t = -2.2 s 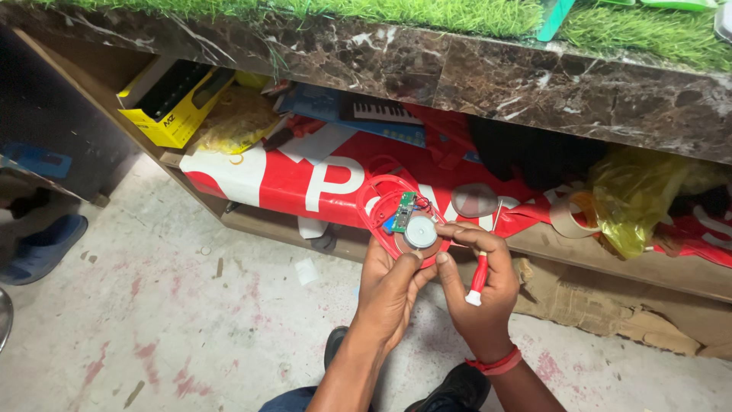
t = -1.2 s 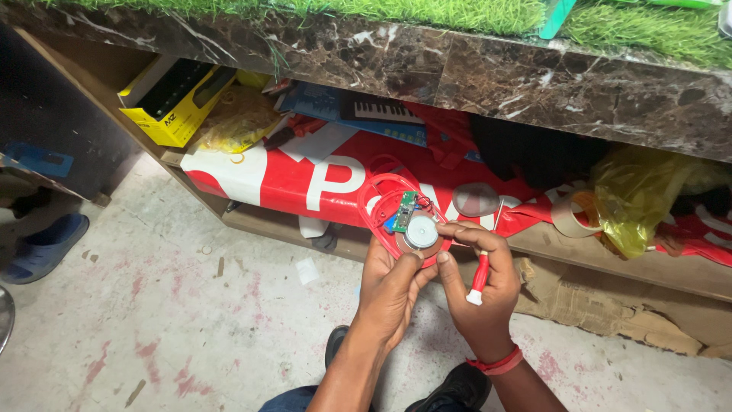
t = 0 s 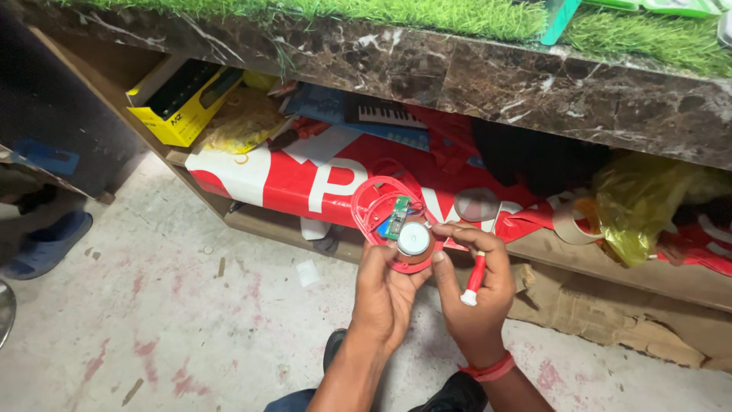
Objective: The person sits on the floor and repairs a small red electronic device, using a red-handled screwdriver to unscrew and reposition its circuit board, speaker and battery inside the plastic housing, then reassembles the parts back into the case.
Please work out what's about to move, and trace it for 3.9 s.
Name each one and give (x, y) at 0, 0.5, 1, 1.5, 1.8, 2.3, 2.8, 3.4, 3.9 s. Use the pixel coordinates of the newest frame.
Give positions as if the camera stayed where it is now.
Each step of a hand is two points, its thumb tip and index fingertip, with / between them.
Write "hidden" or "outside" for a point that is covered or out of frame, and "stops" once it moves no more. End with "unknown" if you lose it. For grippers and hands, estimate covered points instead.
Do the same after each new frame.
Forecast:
red plastic speaker housing with electronics: (396, 224) (396, 227) (405, 223) stops
left hand: (391, 246)/(402, 217) (382, 238)/(405, 220) (399, 241)/(406, 211) (420, 252)/(419, 218) (422, 255)/(421, 220) (421, 246)/(421, 218) (423, 242)/(424, 218) (423, 251)/(421, 215) (423, 256)/(419, 220)
right hand: (438, 254)/(456, 236) (410, 349)/(420, 321) (442, 261)/(469, 235) (431, 263)/(464, 231) (434, 263)/(462, 231) (436, 263)/(466, 235) (437, 262)/(464, 236) (436, 263)/(465, 235) (438, 261)/(470, 233)

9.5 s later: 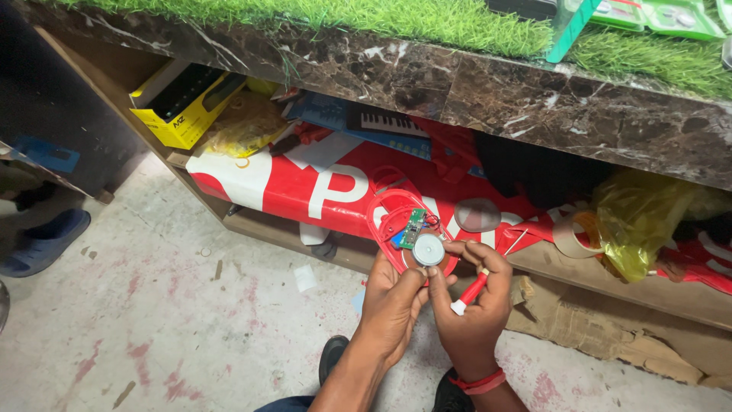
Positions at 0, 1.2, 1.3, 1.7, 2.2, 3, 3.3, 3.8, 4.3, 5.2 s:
red plastic speaker housing with electronics: (413, 235) (414, 233) (414, 233) (414, 233) (404, 233) (409, 234) (408, 234) (398, 230) (404, 228) (410, 229)
red-handled screwdriver: (479, 280) (481, 276) (481, 276) (479, 278) (475, 277) (477, 278) (475, 277) (483, 272) (496, 271) (482, 279)
left hand: (425, 270)/(421, 231) (414, 268)/(417, 226) (415, 269)/(417, 227) (416, 272)/(416, 225) (417, 261)/(409, 225) (420, 266)/(413, 228) (418, 266)/(413, 230) (408, 257)/(403, 222) (416, 262)/(408, 220) (422, 265)/(413, 224)
right hand: (432, 269)/(470, 244) (432, 269)/(474, 240) (432, 270)/(474, 242) (429, 270)/(472, 242) (431, 267)/(467, 241) (435, 267)/(467, 243) (434, 266)/(465, 242) (451, 260)/(475, 238) (461, 260)/(485, 236) (437, 262)/(462, 246)

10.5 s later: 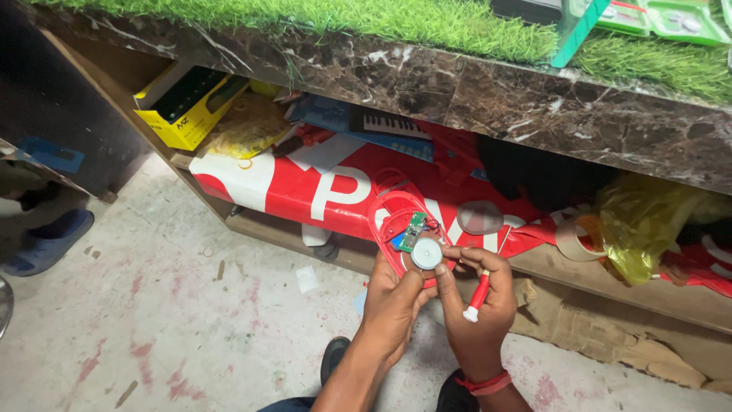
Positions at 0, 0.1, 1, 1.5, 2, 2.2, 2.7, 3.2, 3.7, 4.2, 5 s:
left hand: (423, 259)/(420, 230) (422, 258)/(419, 231) (427, 273)/(426, 231) stops

